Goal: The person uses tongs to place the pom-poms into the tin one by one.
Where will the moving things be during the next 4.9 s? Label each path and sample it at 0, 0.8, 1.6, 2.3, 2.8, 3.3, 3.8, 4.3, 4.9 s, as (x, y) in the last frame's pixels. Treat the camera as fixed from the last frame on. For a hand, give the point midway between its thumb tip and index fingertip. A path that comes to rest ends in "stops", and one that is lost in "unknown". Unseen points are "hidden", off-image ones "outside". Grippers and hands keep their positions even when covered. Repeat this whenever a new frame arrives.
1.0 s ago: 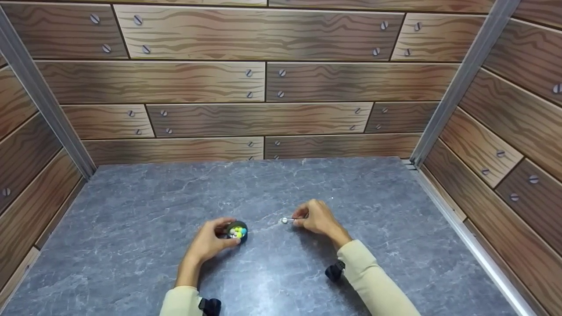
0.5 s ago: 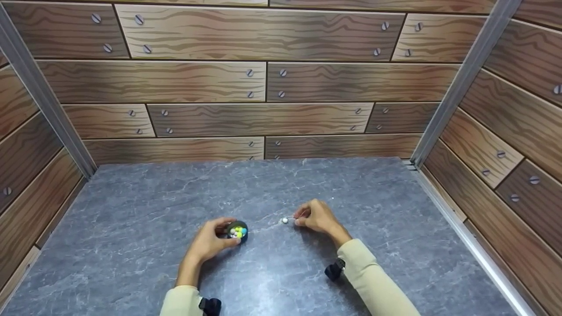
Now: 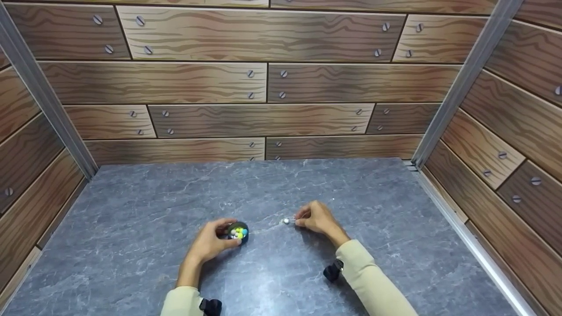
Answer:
small clear tongs: (292, 221) (294, 220) (276, 220) (255, 225) (248, 228) (248, 229) (258, 223) (283, 215) (300, 210)
white pom-pom: (286, 221) (287, 220) (269, 220) (248, 225) (240, 229) hidden hidden hidden hidden
right hand: (304, 224) (305, 222) (288, 222) (267, 227) (260, 231) (257, 233) (269, 227) (293, 220) (309, 213)

